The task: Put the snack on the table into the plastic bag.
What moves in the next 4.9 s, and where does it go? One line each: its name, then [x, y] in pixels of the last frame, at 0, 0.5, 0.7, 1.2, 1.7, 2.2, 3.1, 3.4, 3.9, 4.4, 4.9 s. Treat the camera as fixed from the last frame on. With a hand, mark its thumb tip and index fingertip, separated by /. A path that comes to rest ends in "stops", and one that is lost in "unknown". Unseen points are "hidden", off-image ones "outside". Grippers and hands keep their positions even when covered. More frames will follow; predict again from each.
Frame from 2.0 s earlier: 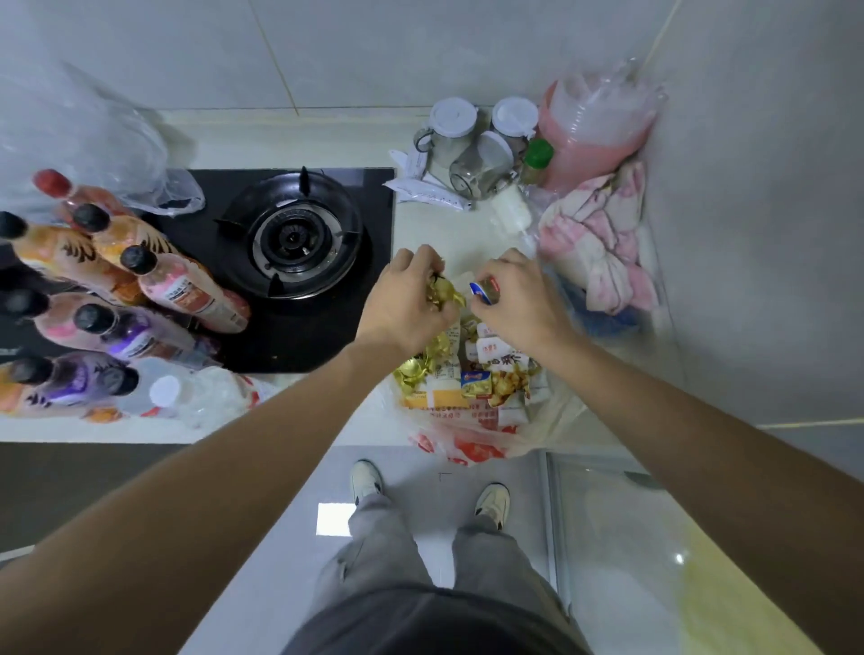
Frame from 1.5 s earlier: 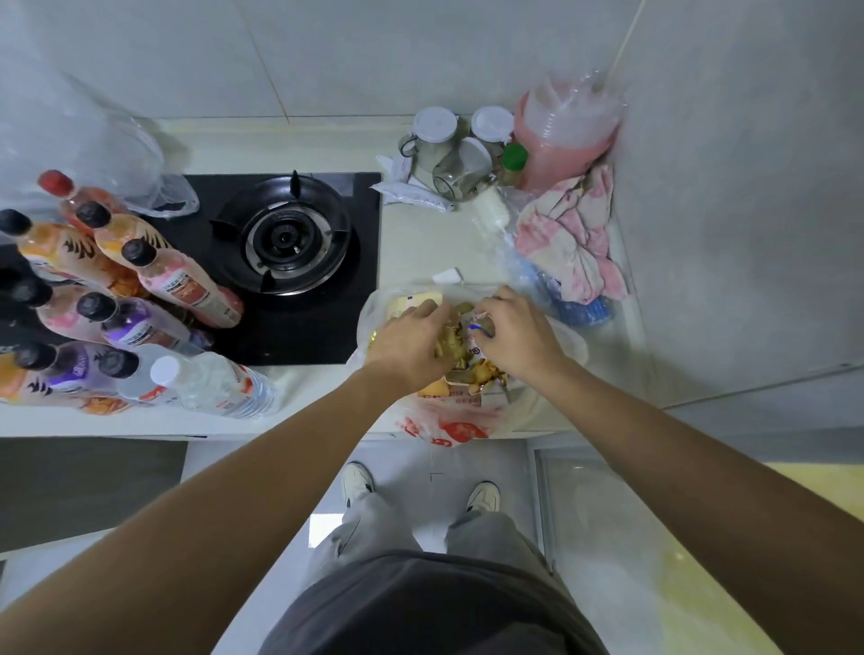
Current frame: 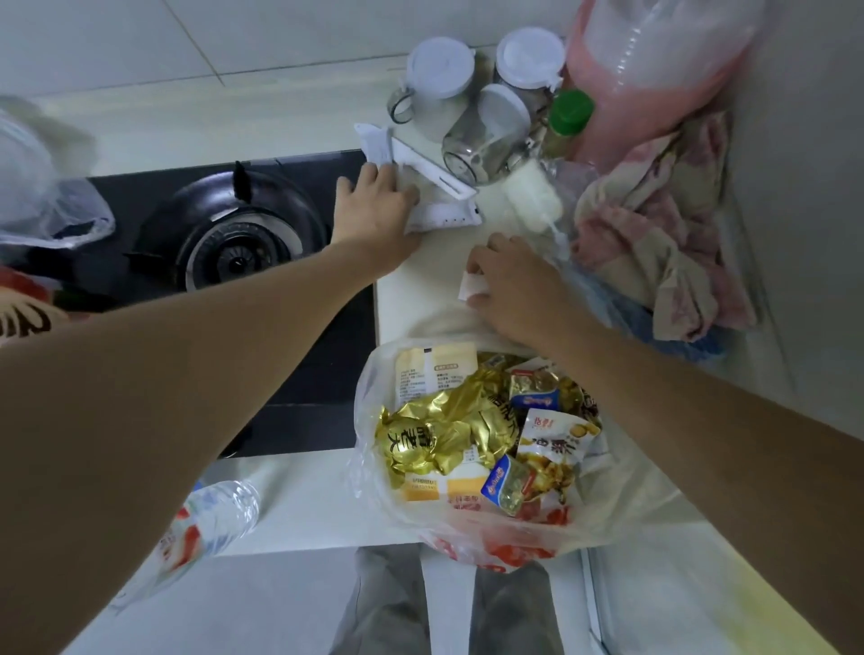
long white snack sachet: [429, 216] [424, 263] [438, 316] [504, 430] [517, 436] [498, 484] stops
small white snack packet: [473, 285] [504, 296] [526, 329] [581, 419] [588, 412] hidden hidden hidden hidden hidden hidden
long white snack sachet: [377, 149] [377, 149] [377, 149] [377, 149] [377, 149] [377, 149] [376, 167] [381, 141] [458, 251] [519, 438] [491, 439]
left hand: [414, 231]/[403, 198] [424, 277]/[401, 263] [435, 335]/[406, 322] [479, 463]/[451, 420] [502, 462]/[475, 415] [479, 466]/[463, 422] [421, 224]/[402, 185] [401, 204]/[392, 173] [436, 281]/[438, 259] [475, 449]/[481, 431] [414, 438]/[351, 407]
right hand: [471, 293]/[473, 266] [497, 308]/[508, 280] [524, 342]/[529, 316] [579, 438]/[584, 414] [594, 433]/[590, 399] [574, 411]/[551, 377] [535, 359]/[533, 339] [534, 358]/[537, 345] [554, 361]/[545, 350] [606, 382]/[581, 357] [660, 426]/[677, 411]

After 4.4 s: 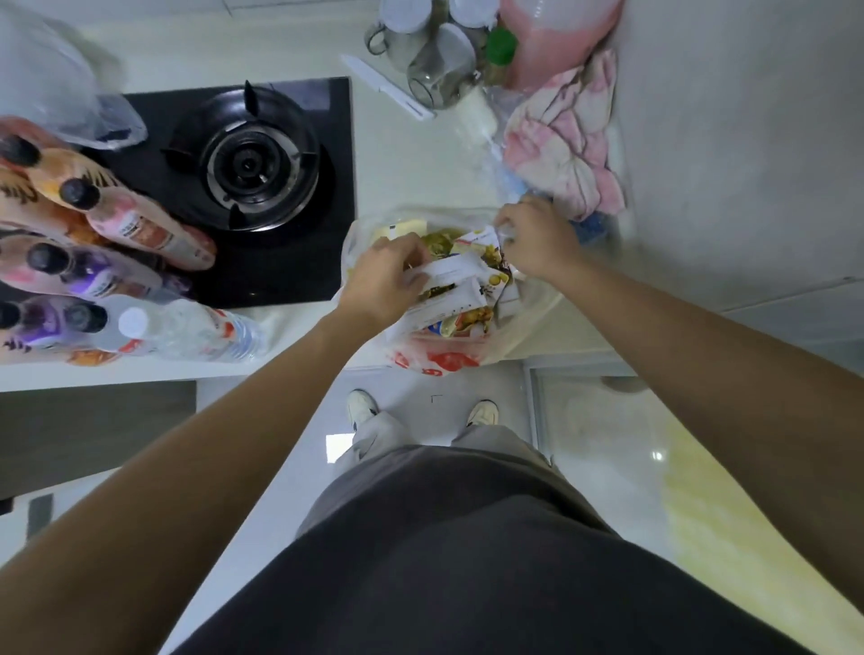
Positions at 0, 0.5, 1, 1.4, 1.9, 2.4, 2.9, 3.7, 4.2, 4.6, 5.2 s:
long white snack sachet: [448, 271] [434, 283] [434, 283] [434, 283] hidden hidden hidden hidden hidden hidden hidden
translucent plastic bag with red print: [445, 290] [444, 291] [441, 292] [435, 297] [426, 254] [400, 156] [381, 172] [372, 96] outside outside [245, 17]
left hand: [418, 276]/[423, 265] [378, 271]/[336, 256] [344, 261]/[331, 285] [333, 220]/[337, 245] [320, 21]/[331, 65] outside outside outside outside outside outside
right hand: [514, 244]/[499, 229] [547, 272]/[557, 260] [528, 273]/[544, 284] [520, 224]/[515, 258] [498, 12]/[475, 52] outside outside outside outside outside outside

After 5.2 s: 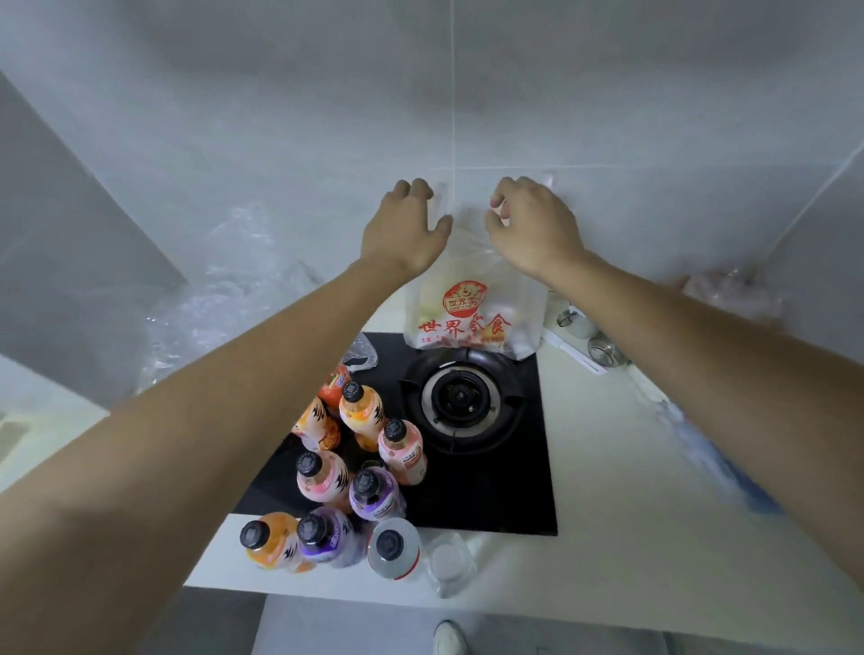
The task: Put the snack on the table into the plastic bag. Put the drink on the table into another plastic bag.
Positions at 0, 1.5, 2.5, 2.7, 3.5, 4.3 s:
left hand: [448, 216]/[427, 195] outside outside outside outside outside
right hand: [496, 212]/[497, 206] outside outside outside outside outside

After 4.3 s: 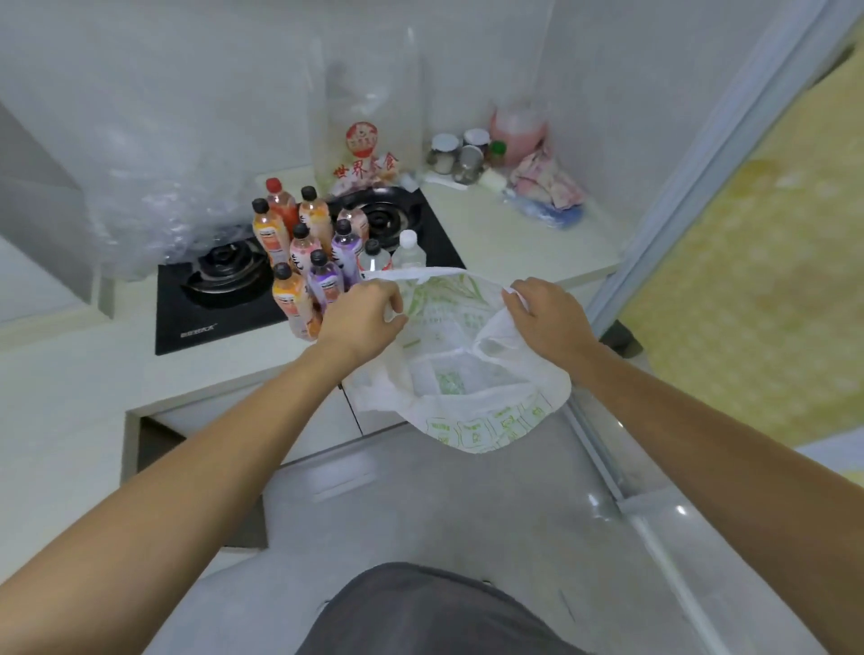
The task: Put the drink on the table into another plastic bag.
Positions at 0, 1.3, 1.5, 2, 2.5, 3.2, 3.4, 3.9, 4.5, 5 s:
white plastic bag with green print: [462, 362] [514, 190] [514, 194] [507, 208] [498, 211] [495, 219] [495, 221] [494, 225] [485, 221] [493, 218]
left hand: [405, 316]/[396, 311] [482, 180]/[476, 168] [483, 188]/[477, 175] [471, 213]/[472, 205] [454, 215]/[468, 208] [469, 231]/[466, 211] [476, 239]/[468, 212] [485, 262]/[463, 219] [478, 260]/[444, 219] [468, 240]/[463, 216]
right hand: [509, 291]/[521, 313] [541, 161]/[538, 147] [550, 179]/[530, 172] [533, 196]/[542, 193] [538, 204]/[530, 191] [525, 210]/[524, 210] [516, 224]/[515, 218] [534, 243]/[510, 214] [544, 228]/[533, 207] [524, 217]/[519, 215]

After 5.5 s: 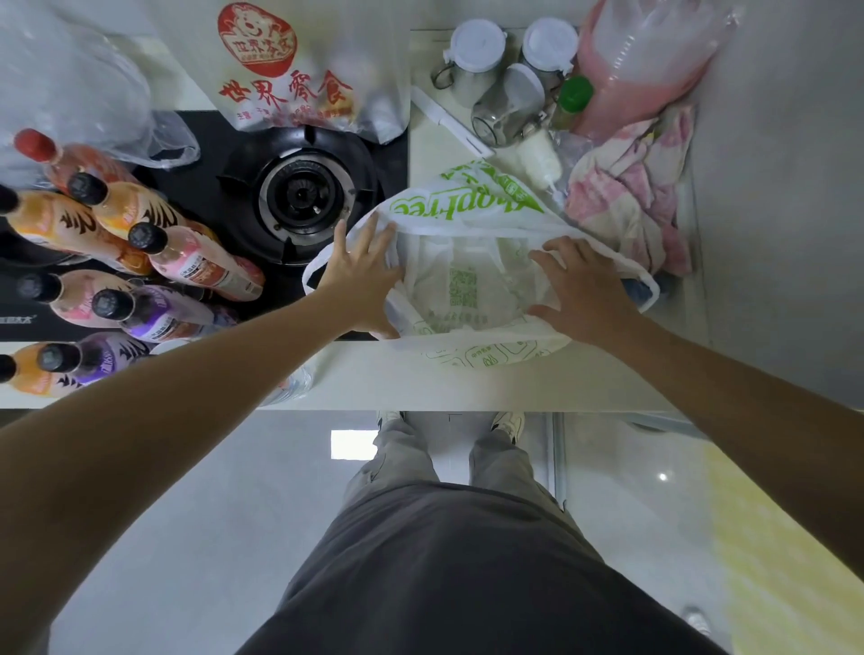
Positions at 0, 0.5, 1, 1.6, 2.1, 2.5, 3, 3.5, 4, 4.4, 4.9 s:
white plastic bag with green print: [470, 267] [475, 302] [472, 304] [463, 294] [459, 290] [461, 290] [472, 309] stops
black-capped bottle with blue and white label: [168, 365] [168, 365] [168, 365] [168, 365] [168, 365] [168, 365] [168, 365] [168, 365] [168, 365] [194, 389] [175, 386]
clear water bottle with white cap: [290, 385] [290, 385] [290, 385] [290, 385] [290, 385] [290, 385] [290, 385] [290, 385] [290, 385] [270, 369] [283, 354]
left hand: [397, 337]/[400, 269] [414, 334]/[395, 300] [433, 324]/[411, 235] [411, 306]/[405, 255] [406, 350]/[413, 258] [401, 348]/[398, 285] [426, 325]/[404, 260] [390, 328]/[342, 270] [210, 382]/[161, 330] [158, 397]/[159, 364] [140, 370]/[122, 339]
right hand: [531, 312]/[541, 260] [557, 280]/[550, 263] [553, 297]/[545, 279] [546, 299]/[531, 256] [528, 358]/[523, 260] [529, 360]/[530, 254] [518, 325]/[532, 254] [450, 314]/[446, 243] [256, 385]/[228, 307] [198, 409]/[221, 379] [209, 377]/[251, 351]

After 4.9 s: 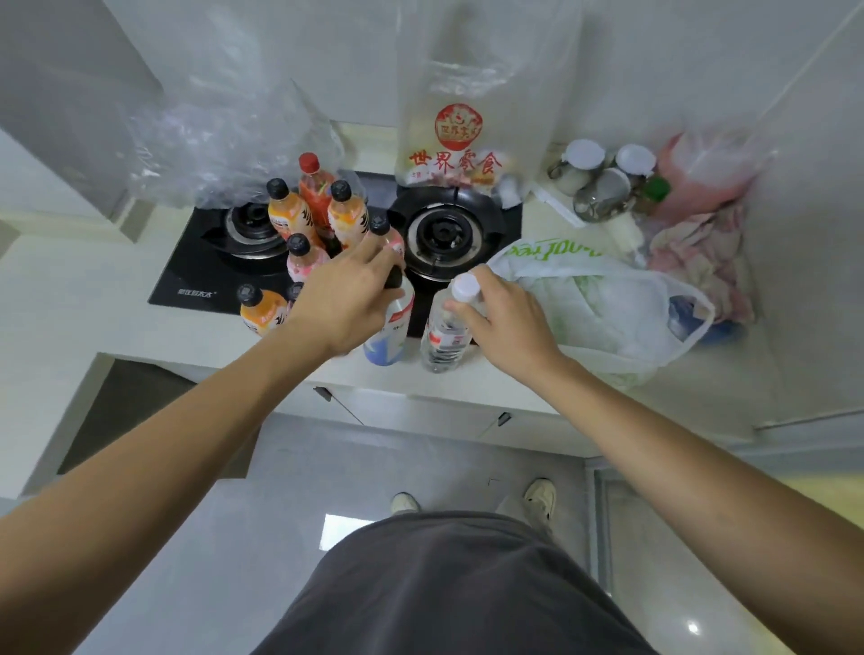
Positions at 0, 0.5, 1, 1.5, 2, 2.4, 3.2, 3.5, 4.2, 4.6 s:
black-capped bottle with blue and white label: [390, 320] [536, 247] [614, 261] [602, 295] [587, 310] [585, 315] [574, 310] [573, 310] [569, 329] [569, 329]
clear water bottle with white cap: [450, 324] [604, 264] [656, 293] [654, 289] [644, 292] [645, 305] [653, 309] [654, 307] [647, 316] hidden
left hand: [395, 291]/[390, 267] [559, 197]/[548, 176] [650, 219]/[638, 198] [632, 265]/[621, 249] [611, 284]/[608, 269] [616, 294]/[609, 274] [608, 314]/[598, 277] [607, 317]/[600, 278] [496, 254]/[469, 220] [372, 266]/[360, 236]
right hand: [449, 299]/[472, 291] [634, 220]/[649, 220] [681, 250]/[698, 253] [664, 263]/[683, 260] [644, 276]/[666, 269] [641, 287]/[656, 277] [635, 300]/[657, 294] [636, 297]/[656, 294] [534, 234]/[534, 203] [389, 256]/[380, 211]

